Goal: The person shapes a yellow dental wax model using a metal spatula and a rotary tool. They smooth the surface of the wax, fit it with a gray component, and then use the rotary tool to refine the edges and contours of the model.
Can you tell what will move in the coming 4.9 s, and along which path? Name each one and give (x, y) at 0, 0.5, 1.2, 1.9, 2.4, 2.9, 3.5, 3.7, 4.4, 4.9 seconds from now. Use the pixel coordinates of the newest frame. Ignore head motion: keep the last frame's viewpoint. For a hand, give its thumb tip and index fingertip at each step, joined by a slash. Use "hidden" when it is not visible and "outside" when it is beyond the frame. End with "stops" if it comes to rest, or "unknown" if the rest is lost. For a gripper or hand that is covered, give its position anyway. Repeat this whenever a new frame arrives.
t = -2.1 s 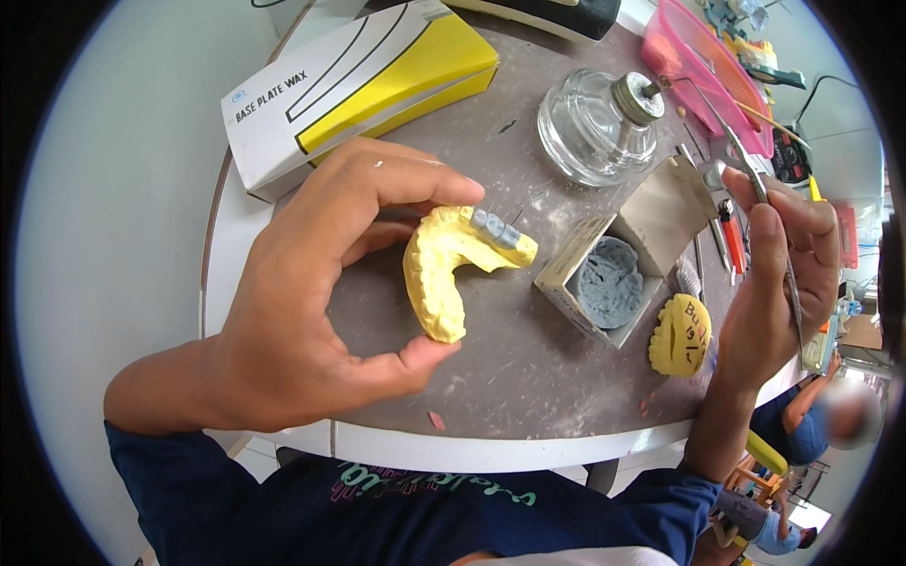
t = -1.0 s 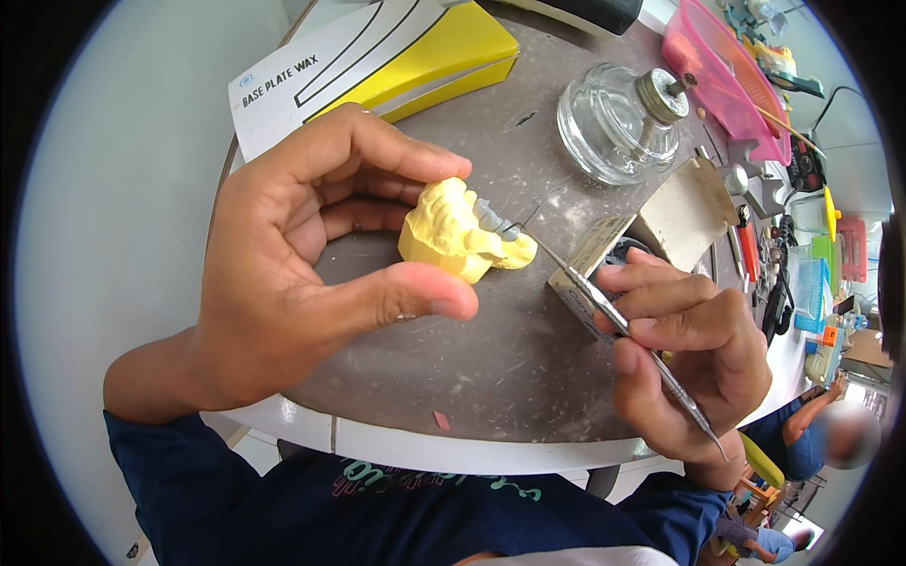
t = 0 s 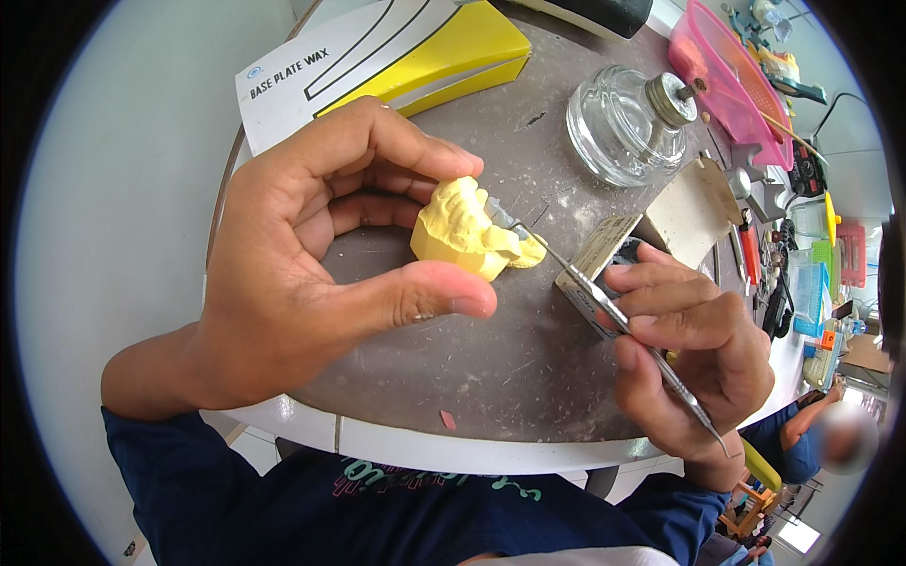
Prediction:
yellow dental cast with gray wax teeth: hidden hidden (468, 227) (469, 228) (470, 228) (471, 228) (473, 225) (475, 225) (468, 252) (463, 267)
double-ended metal wax spatula: (624, 324) (634, 331) (624, 322) (627, 324) (643, 322) (639, 320) (634, 322) (639, 324) (864, 373) (797, 277)
right hand: (625, 343)/(644, 329) (624, 344)/(649, 334) (626, 340)/(647, 322) (628, 340)/(646, 325) (634, 334)/(657, 321) (637, 333)/(658, 320) (633, 337)/(656, 321) (636, 335)/(656, 318) (865, 336)/(877, 302) (806, 277)/(824, 239)

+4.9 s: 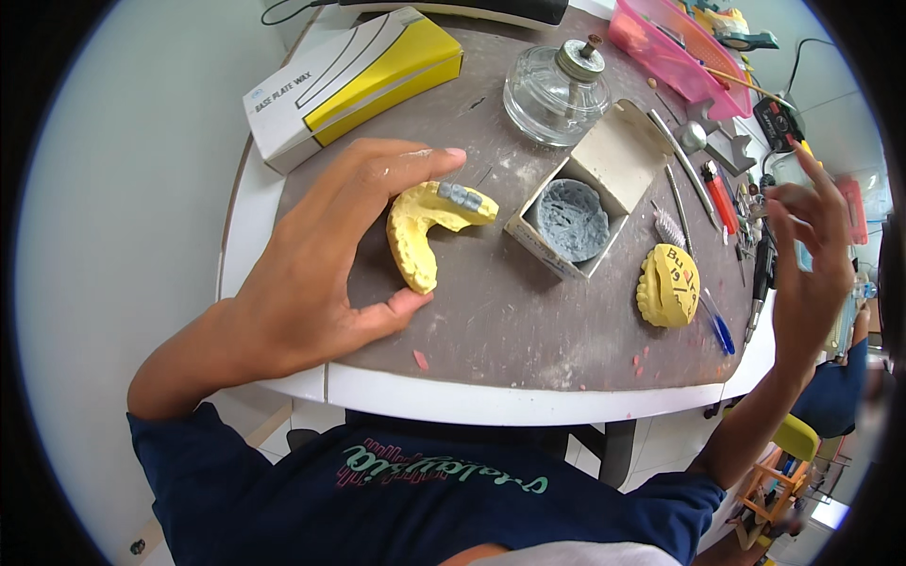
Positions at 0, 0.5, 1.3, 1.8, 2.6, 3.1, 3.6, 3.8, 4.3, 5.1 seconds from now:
yellow dental cast with gray wax teeth: (425, 219) (426, 220) (454, 285) (548, 380) (520, 301) (508, 279) (516, 295) (514, 303) (536, 282) (542, 302)
double-ended metal wax spatula: (764, 208) (690, 192) stops
clear and blue toothbrush: (701, 286) (701, 286) (701, 286) (701, 286) (701, 286) (694, 277) (667, 280) (640, 282) (709, 250) (710, 281)
left hand: (402, 289)/(456, 158) (386, 334)/(365, 164) (489, 381)/(417, 185) (584, 524)/(526, 260) (506, 339)/(511, 224) (435, 266)/(509, 239) (450, 277)/(512, 238) (461, 289)/(520, 219) (525, 336)/(522, 216) (536, 359)/(529, 234)
right hand: (777, 208)/(785, 164) (709, 227)/(716, 186) (649, 315)/(685, 261) (577, 361)/(595, 295) (691, 304)/(720, 250) (714, 304)/(714, 284) (698, 320)/(702, 276) (695, 313)/(691, 266) (706, 294)/(730, 247) (628, 355)/(697, 227)

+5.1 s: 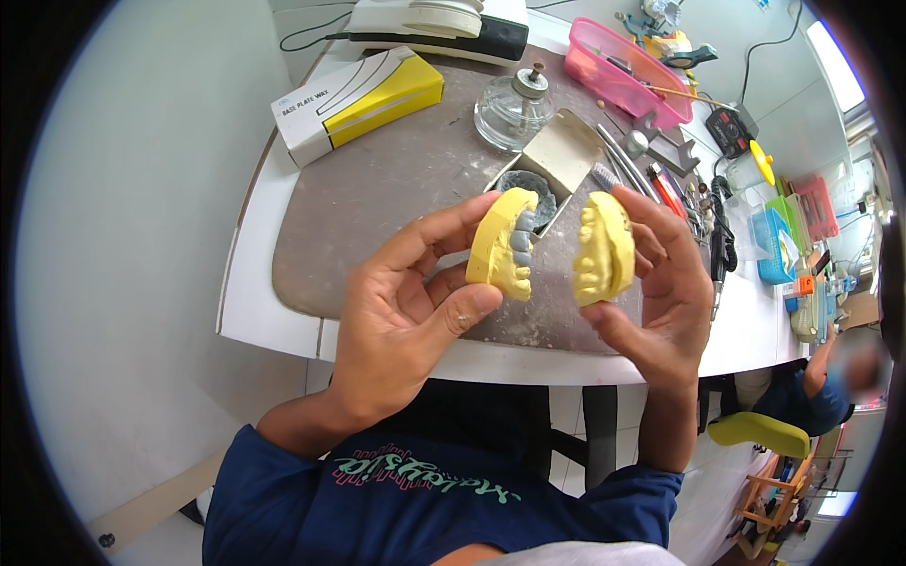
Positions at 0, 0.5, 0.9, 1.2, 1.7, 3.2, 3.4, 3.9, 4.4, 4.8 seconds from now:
yellow dental cast with gray wax teeth: (503, 245) (511, 250) (513, 254) (516, 258) (519, 258) (522, 280) (524, 283) (527, 294) (519, 306) (517, 297)
yellow dental cast with black handwriting: (604, 250) (571, 255) (569, 258) (570, 259) (571, 259) (571, 262) (571, 264) (564, 264) (550, 269) (555, 261)
left hand: (503, 295)/(490, 198) (509, 302)/(494, 201) (513, 310)/(496, 208) (515, 316)/(500, 212) (510, 321)/(503, 212) (509, 333)/(495, 244) (501, 334)/(490, 252) (506, 335)/(490, 273) (522, 339)/(482, 291) (523, 353)/(479, 270)
right hand: (586, 305)/(625, 187) (548, 312)/(584, 197) (545, 314)/(579, 200) (546, 316)/(581, 200) (547, 311)/(576, 200) (567, 313)/(580, 237) (565, 321)/(583, 238) (552, 340)/(577, 242) (517, 367)/(561, 235) (543, 340)/(561, 232)

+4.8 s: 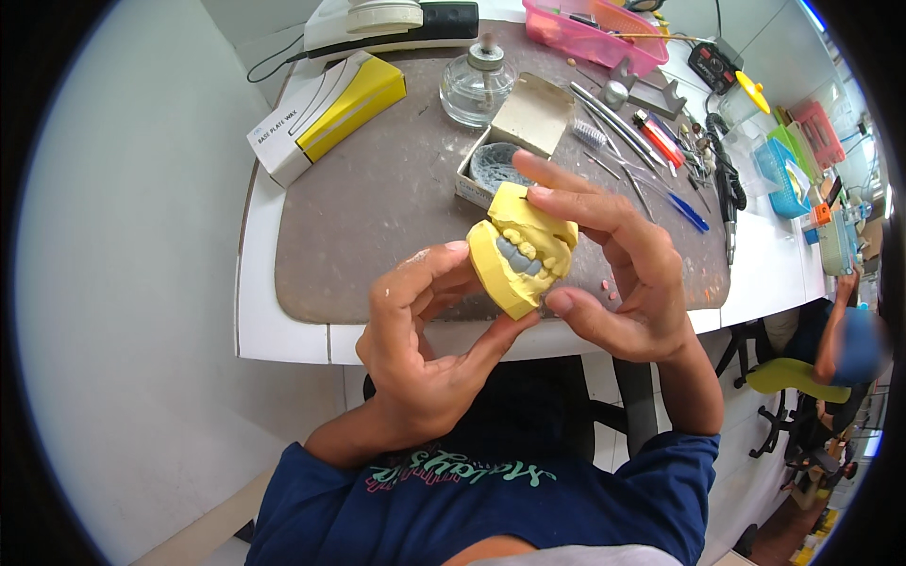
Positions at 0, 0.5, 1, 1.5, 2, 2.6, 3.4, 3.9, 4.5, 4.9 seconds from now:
yellow dental cast with gray wax teeth: (505, 270) (495, 266) (488, 261) (502, 277) (507, 268) (502, 271) (500, 299) (514, 275) (502, 274) (509, 286)
yellow dental cast with black handwriting: (535, 226) (609, 182) (605, 213) stops
metal scalpel knife with round handle: (620, 123) (620, 123) (620, 123) (620, 123) (620, 123) (620, 123) (620, 123) (617, 115) (594, 336) (614, 354)
left hand: (527, 326)/(455, 250) (508, 313)/(444, 219) (500, 311)/(452, 201) (493, 315)/(475, 189) (484, 292)/(471, 187) (473, 279)/(453, 194) (494, 271)/(510, 245) (508, 251)/(531, 220) (504, 243)/(518, 220) (504, 269)/(526, 229)
right hand: (541, 310)/(536, 195) (596, 259)/(618, 127) (587, 269)/(599, 194) (508, 328)/(553, 263) (521, 312)/(568, 244) (517, 305)/(570, 241) (669, 145)/(662, 135) (649, 131)/(649, 114) (572, 326)/(594, 327) (576, 350)/(615, 327)

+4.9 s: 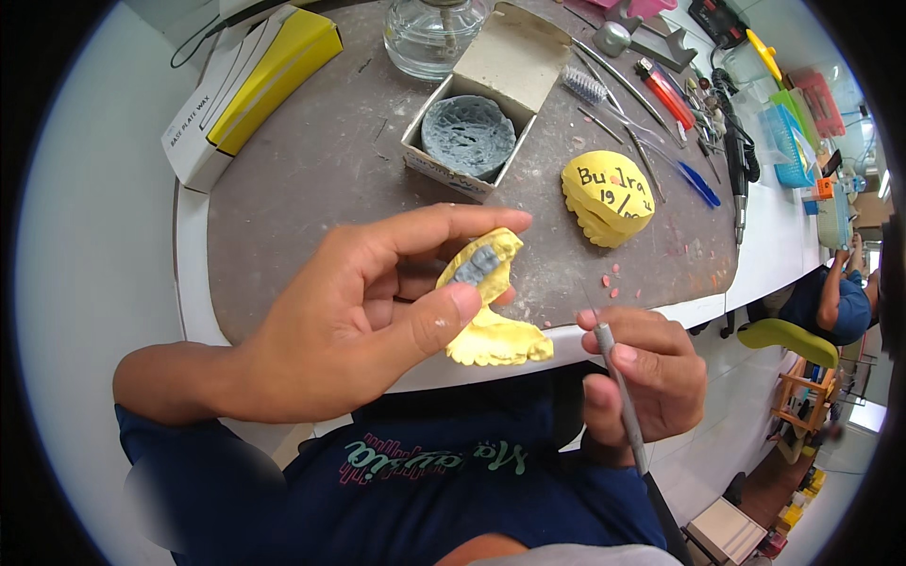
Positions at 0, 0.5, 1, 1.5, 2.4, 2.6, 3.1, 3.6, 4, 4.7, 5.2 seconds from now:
metal scalpel knife with round handle: (620, 389) (586, 398) (580, 398) (581, 396) (597, 404) (586, 397) (579, 396) (588, 399) (594, 408) (591, 398) (586, 398)
left hand: (482, 293)/(509, 217) (498, 336)/(516, 238) (502, 346)/(512, 236) (501, 334)/(512, 232) (501, 330)/(513, 240) (499, 332)/(511, 238) (506, 335)/(512, 238) (502, 346)/(514, 241) (502, 352)/(503, 219) (511, 331)/(515, 237) (509, 336)/(514, 236)
right hand: (572, 366)/(621, 349) (523, 355)/(572, 358) (517, 355)/(567, 358) (531, 361)/(564, 348) (531, 357)/(579, 361) (525, 349)/(573, 357) (517, 349)/(565, 354) (529, 354)/(581, 360) (532, 371)/(590, 369) (526, 341)/(568, 348) (524, 337)/(567, 349)

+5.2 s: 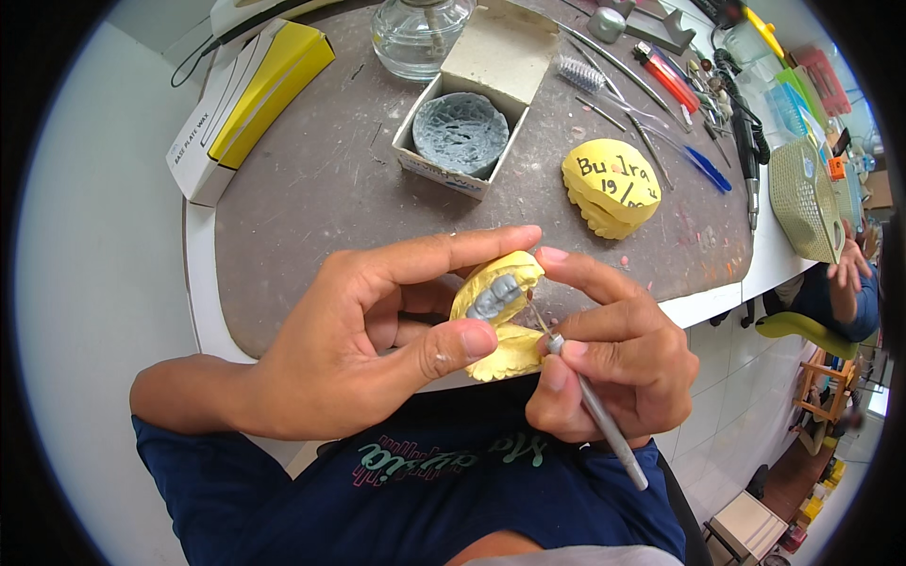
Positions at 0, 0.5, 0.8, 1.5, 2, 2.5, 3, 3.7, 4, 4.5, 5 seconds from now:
yellow dental cast with gray wax teeth: (500, 311) (499, 315) (498, 315) (499, 316) (503, 316) (506, 322) (421, 334) (431, 335) (475, 338) (544, 302) (522, 271)
metal scalpel knife with round handle: (590, 400) (590, 405) (593, 405) (587, 405) (589, 405) (600, 404) (624, 395) (660, 360) (683, 411) (676, 315) (754, 371)
left hand: (505, 339)/(514, 234) (502, 340)/(514, 237) (502, 341)/(513, 237) (504, 340)/(513, 240) (509, 341)/(519, 245) (496, 320)/(515, 248) (445, 287)/(459, 272) (441, 289)/(464, 260) (466, 308)/(487, 248) (477, 315)/(503, 231) (492, 365)/(440, 171)
right hand: (527, 338)/(571, 350) (531, 343)/(574, 355) (533, 351)/(578, 360) (528, 346)/(570, 354) (534, 346)/(573, 354) (542, 352)/(581, 352) (562, 344)/(594, 315) (653, 302)/(664, 332) (644, 424)/(651, 359) (587, 311)/(608, 199) (784, 438)/(721, 220)

